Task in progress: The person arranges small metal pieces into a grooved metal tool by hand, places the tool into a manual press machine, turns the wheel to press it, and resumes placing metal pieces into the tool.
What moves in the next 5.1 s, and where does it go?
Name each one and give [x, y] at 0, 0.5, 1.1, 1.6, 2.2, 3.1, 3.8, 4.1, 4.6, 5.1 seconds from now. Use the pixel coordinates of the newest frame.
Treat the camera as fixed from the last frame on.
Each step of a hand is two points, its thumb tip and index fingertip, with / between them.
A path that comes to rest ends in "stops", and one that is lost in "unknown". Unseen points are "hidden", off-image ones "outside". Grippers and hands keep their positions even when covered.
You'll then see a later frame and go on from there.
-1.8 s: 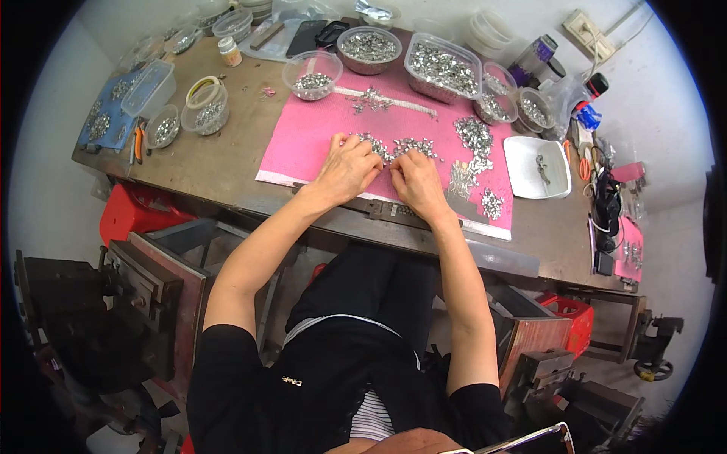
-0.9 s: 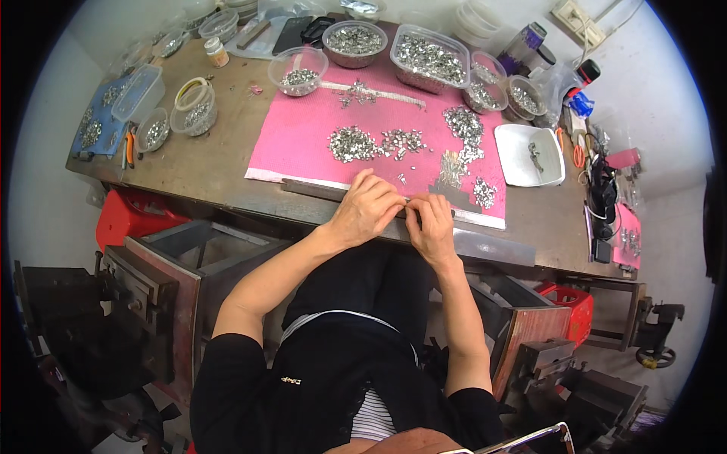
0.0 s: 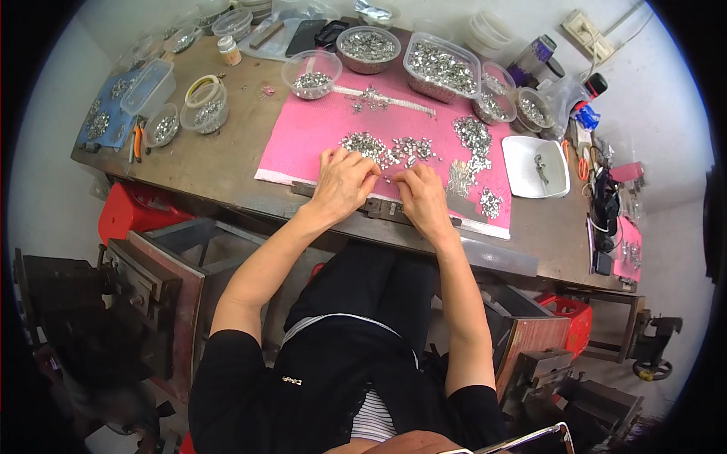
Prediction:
left hand: [371, 177]/[374, 171] [384, 174]/[385, 171] [378, 177]/[377, 174] [411, 215]/[412, 210] [413, 216]/[414, 208] [401, 183]/[404, 174] [400, 213]/[405, 191] [397, 179]/[398, 161] [396, 164]/[394, 161] [395, 191]/[395, 185]
right hand: [400, 184]/[398, 179] [397, 182]/[398, 178] [409, 184]/[413, 184] [423, 218]/[427, 214] [441, 216]/[442, 210] [440, 219]/[444, 211] [416, 171]/[408, 151] [422, 186]/[413, 167] [426, 180]/[427, 175] [425, 184]/[428, 183]

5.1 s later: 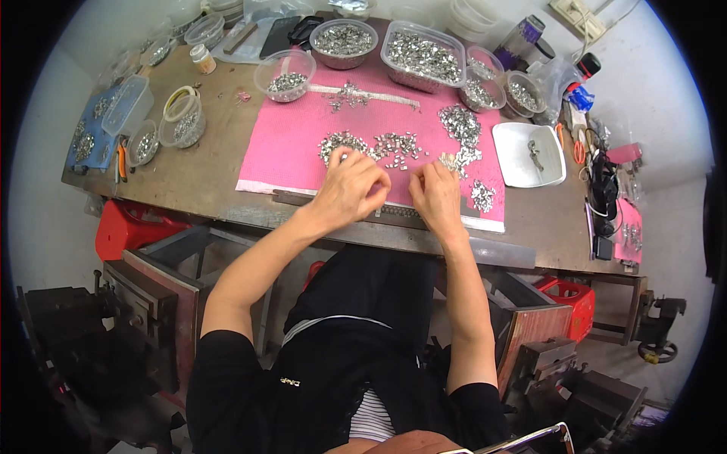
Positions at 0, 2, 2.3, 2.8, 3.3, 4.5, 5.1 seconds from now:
left hand: [381, 190]/[380, 184] [386, 167]/[383, 162] [389, 183]/[387, 177] [392, 216]/[392, 205] [385, 212]/[386, 206] [387, 183]/[386, 176] [390, 159]/[387, 157]
right hand: [413, 179]/[416, 178] [405, 167]/[408, 163] [409, 167]/[413, 166] [409, 168]/[411, 162] [411, 181]/[413, 174] [411, 187]/[410, 182] [414, 168]/[415, 163]

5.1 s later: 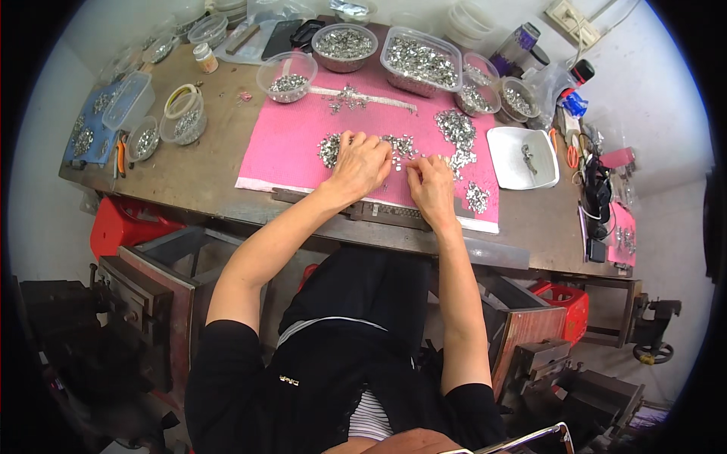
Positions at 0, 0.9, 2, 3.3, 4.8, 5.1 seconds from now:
left hand: [388, 161]/[385, 159] [389, 163]/[388, 158] [399, 215]/[398, 207] [402, 216]/[401, 204] [391, 184]/[392, 179] [389, 166]/[388, 162]
right hand: [411, 170]/[413, 166] [400, 179]/[405, 177] [413, 212]/[418, 208] [413, 215]/[413, 209] stops

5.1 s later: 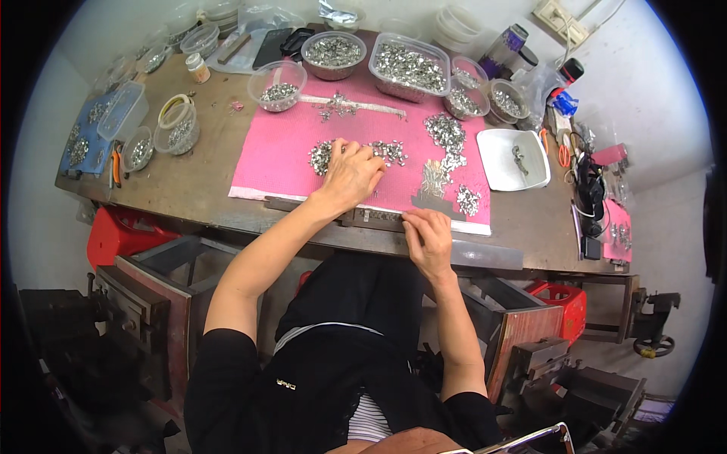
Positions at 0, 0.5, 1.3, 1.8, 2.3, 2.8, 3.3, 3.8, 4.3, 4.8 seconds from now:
grooved metal tool: [390, 220] [390, 220] [390, 220] [390, 220] [390, 220] [401, 224] [395, 230] [396, 239] [386, 232] [386, 232]
flat dark metal bar: [289, 205] [289, 205] [289, 205] [289, 205] [307, 208] [354, 242] [396, 225] [398, 232] [385, 224] [385, 224]
left hand: [381, 171]/[380, 168] [387, 178]/[385, 174] [402, 220]/[401, 214] [374, 209]/[378, 202] [285, 212]/[279, 193] [365, 252]/[377, 231] [396, 234]/[402, 217] [395, 240]/[404, 224] [379, 212]/[381, 203] [369, 186]/[364, 182]
right hand: [406, 223]/[408, 216] [404, 164]/[409, 162] [415, 218]/[414, 212] [406, 220]/[407, 212] [403, 217]/[410, 210] [430, 214]/[438, 207] [426, 241]/[426, 233] [443, 164]/[447, 160] [417, 186]/[420, 188] [415, 200]/[418, 196]

